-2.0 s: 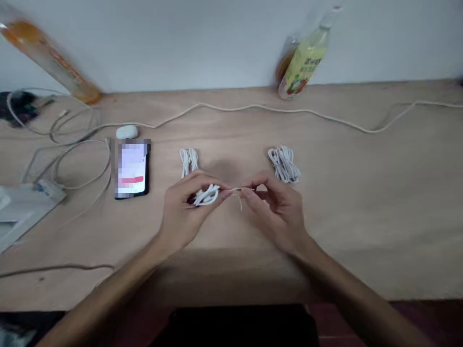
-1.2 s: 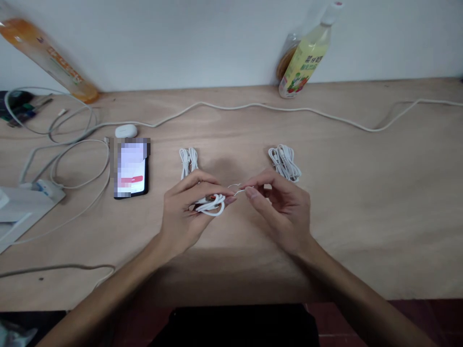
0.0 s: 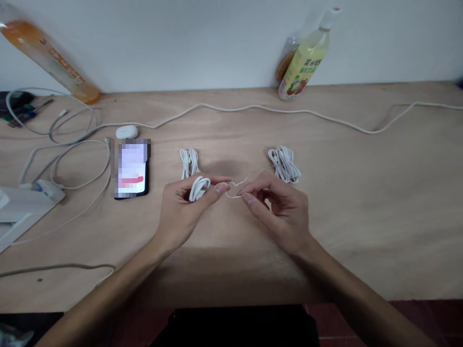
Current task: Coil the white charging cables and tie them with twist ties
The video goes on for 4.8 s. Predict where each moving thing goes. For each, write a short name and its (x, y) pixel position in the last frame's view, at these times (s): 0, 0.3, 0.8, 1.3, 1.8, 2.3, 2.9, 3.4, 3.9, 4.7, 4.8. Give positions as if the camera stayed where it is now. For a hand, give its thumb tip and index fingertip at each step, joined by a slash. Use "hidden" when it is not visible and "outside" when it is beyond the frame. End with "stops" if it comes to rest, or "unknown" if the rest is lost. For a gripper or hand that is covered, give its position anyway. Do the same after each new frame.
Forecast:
white USB charging cable: (200, 189) (201, 194) (212, 215) (213, 216) (215, 213) (218, 213) (218, 209) (214, 201) (209, 194) (210, 191) (211, 190)
thin white twist tie: (236, 190) (237, 193) (240, 193) (241, 192) (239, 192) (239, 188) (241, 188) (242, 188) (234, 189) (230, 198) (230, 199)
left hand: (226, 184)/(229, 183) (228, 187)/(230, 189) (224, 199)/(237, 198) (226, 200)/(234, 195) (232, 203)/(235, 199) (230, 203)/(237, 194) (227, 202)/(236, 196) (234, 197)/(237, 201) (231, 191)/(230, 199) (226, 193)/(228, 207) (227, 193)/(228, 207)
right hand: (243, 194)/(241, 200) (244, 189)/(240, 195) (245, 187)/(245, 193) (248, 186)/(247, 190) (246, 190)/(243, 192) (240, 194)/(240, 195) (241, 190)/(241, 196) (243, 190)/(241, 196) (244, 190)/(234, 184) (239, 192)/(228, 192) (239, 192)/(230, 193)

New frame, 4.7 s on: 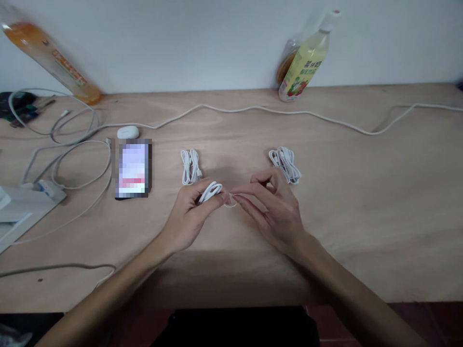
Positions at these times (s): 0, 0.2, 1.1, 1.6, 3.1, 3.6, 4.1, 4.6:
white USB charging cable: (211, 192) (212, 191) (214, 190) (210, 188) (218, 203) (218, 203) (202, 193) (213, 207)
thin white twist tie: (231, 199) (231, 199) (232, 201) (232, 196) (232, 191) (233, 193) (231, 186) (234, 186)
left hand: (227, 194)/(229, 207) (228, 193)/(228, 208) (238, 193)/(232, 208) (236, 189)/(230, 202) (218, 196)/(231, 193) (225, 196)/(232, 195) (225, 185)/(224, 174) (227, 198)/(236, 191)
right hand: (240, 193)/(229, 193) (240, 192)/(230, 193) (242, 194)/(234, 196) (244, 189)/(233, 184) (237, 194)/(224, 200) (238, 193)/(230, 202) (233, 194)/(234, 196) (234, 193)/(233, 194)

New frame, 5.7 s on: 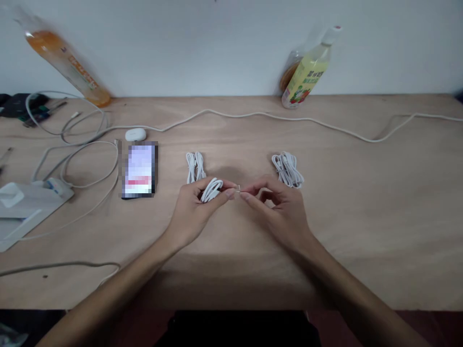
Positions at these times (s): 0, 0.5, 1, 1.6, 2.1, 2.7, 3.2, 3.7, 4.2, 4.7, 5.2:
white USB charging cable: (212, 190) (212, 194) (227, 193) (235, 196) (231, 194) (234, 199) (235, 199) (238, 197) (238, 199) (243, 196) (244, 197)
thin white twist tie: (239, 189) (248, 182) (247, 175) (247, 175) (247, 175) (247, 175) (247, 175) (247, 175) (247, 175) hidden hidden
left hand: (236, 190)/(236, 189) (221, 180)/(227, 178) (230, 186)/(233, 170) (238, 192)/(240, 175) (231, 187)/(235, 179) (237, 195)/(235, 184) (231, 192)/(235, 181) (235, 184)/(227, 191) (240, 191)/(232, 190) (239, 188)/(234, 186) (241, 190)/(246, 190)
right hand: (241, 194)/(242, 197) (248, 184)/(251, 190) (247, 189)/(242, 188) (239, 188)/(235, 193) (239, 189)/(248, 196) (235, 198)/(228, 201) (236, 196)/(225, 198) (246, 187)/(237, 187) (237, 197)/(231, 200) (241, 191)/(234, 192) (241, 191)/(237, 195)

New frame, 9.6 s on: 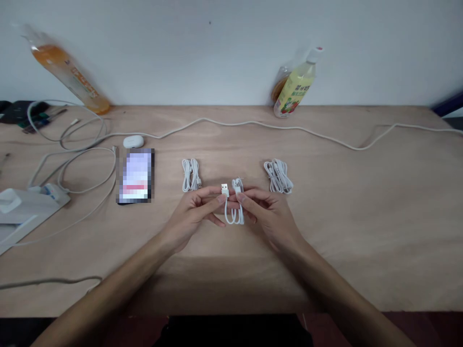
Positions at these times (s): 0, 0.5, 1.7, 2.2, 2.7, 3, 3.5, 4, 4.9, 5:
left hand: (230, 195)/(237, 190) (231, 195)/(237, 192) (234, 200)/(238, 192) (235, 200)/(237, 193) (232, 195)/(237, 194) (237, 200)/(231, 198) (239, 203)/(224, 200) (239, 201)/(221, 198) (236, 201)/(222, 205) (237, 202)/(226, 201)
right hand: (233, 194)/(228, 200) (232, 196)/(227, 199) (233, 195)/(228, 199) (232, 196)/(228, 200) (232, 196)/(228, 201) (230, 199)/(229, 205) (235, 195)/(229, 207) (239, 189)/(228, 204) (235, 193)/(227, 216) (237, 193)/(229, 216)

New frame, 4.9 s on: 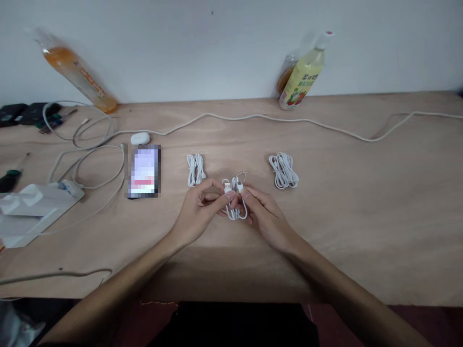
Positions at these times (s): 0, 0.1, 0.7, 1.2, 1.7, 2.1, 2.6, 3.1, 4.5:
left hand: (240, 194)/(226, 198) (240, 195)/(229, 194) (242, 196)/(235, 192) (240, 195)/(230, 196) (237, 194)/(228, 194) (239, 196)/(230, 198) (242, 195)/(230, 198) (242, 194)/(231, 200) (236, 187)/(225, 192)
right hand: (238, 186)/(231, 209) (240, 185)/(233, 209) (241, 184)/(233, 205) (239, 185)/(233, 207) (238, 187)/(235, 208) (237, 187)/(235, 209) (237, 188)/(234, 209) (237, 187)/(236, 210) (241, 182)/(240, 205)

